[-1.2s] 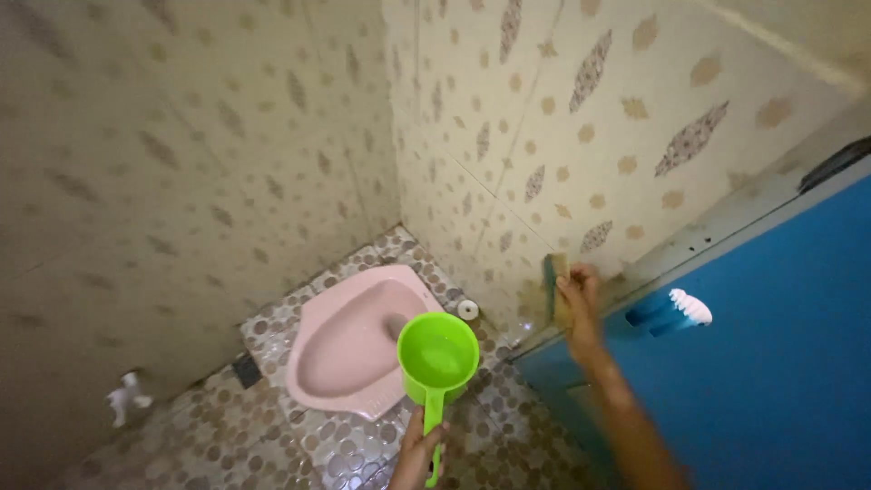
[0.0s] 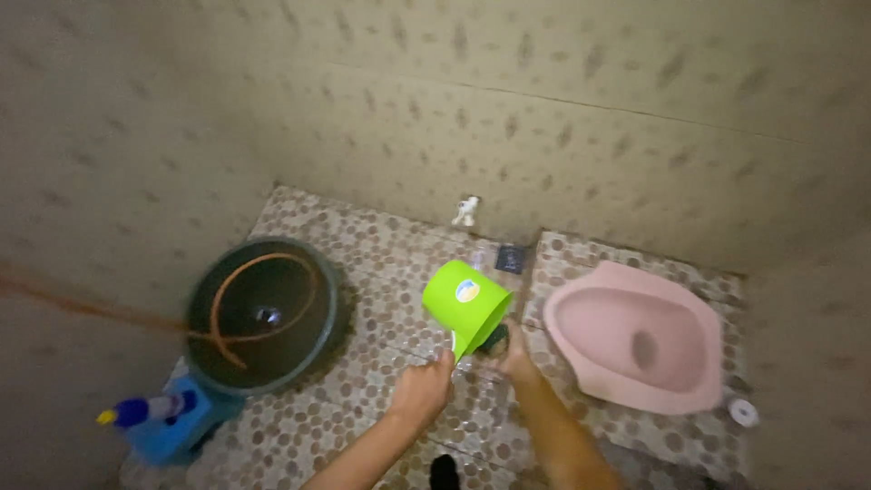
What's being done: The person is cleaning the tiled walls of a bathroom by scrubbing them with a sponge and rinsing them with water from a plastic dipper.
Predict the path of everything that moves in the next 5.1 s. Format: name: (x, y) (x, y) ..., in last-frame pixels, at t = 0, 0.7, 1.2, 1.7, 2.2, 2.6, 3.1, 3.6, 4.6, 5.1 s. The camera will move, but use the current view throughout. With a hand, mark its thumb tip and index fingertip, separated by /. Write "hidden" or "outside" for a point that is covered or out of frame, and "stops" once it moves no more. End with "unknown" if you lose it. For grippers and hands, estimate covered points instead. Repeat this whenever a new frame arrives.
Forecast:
green plastic dipper: (465, 305) (384, 257) (367, 257) (277, 316) outside outside outside outside outside outside
green and yellow scrubbing sponge: (494, 340) (428, 313) (408, 307) (384, 300) (194, 422) outside hidden hidden hidden hidden
left hand: (443, 379)/(443, 366) (354, 332)/(361, 324) (356, 337)/(359, 334) (328, 382)/(314, 383) outside outside outside outside outside outside/(9, 454)
right hand: (505, 317)/(491, 326) (434, 277)/(443, 289) (411, 280)/(427, 285) (372, 306)/(398, 303) (172, 429)/(198, 412) outside unknown

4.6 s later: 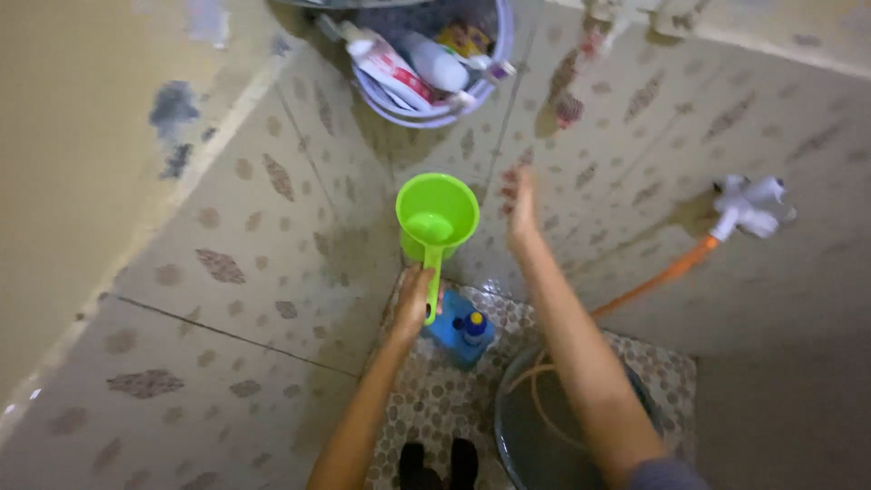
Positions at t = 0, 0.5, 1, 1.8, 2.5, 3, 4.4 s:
green plastic dipper: (437, 219) (510, 298) (589, 438) (497, 416) (441, 368) (418, 344) (429, 323)
left hand: (431, 272)/(436, 274) (495, 334)/(494, 337) (490, 415)/(484, 425) (501, 426)/(490, 437) (438, 397)/(428, 387) (415, 362)/(416, 366) (425, 332)/(420, 340)
right hand: (517, 171)/(507, 178) (498, 314)/(493, 316) (564, 456)/(578, 457) (501, 457)/(492, 455) (465, 388)/(465, 391) (456, 368)/(457, 352) (459, 335)/(487, 327)

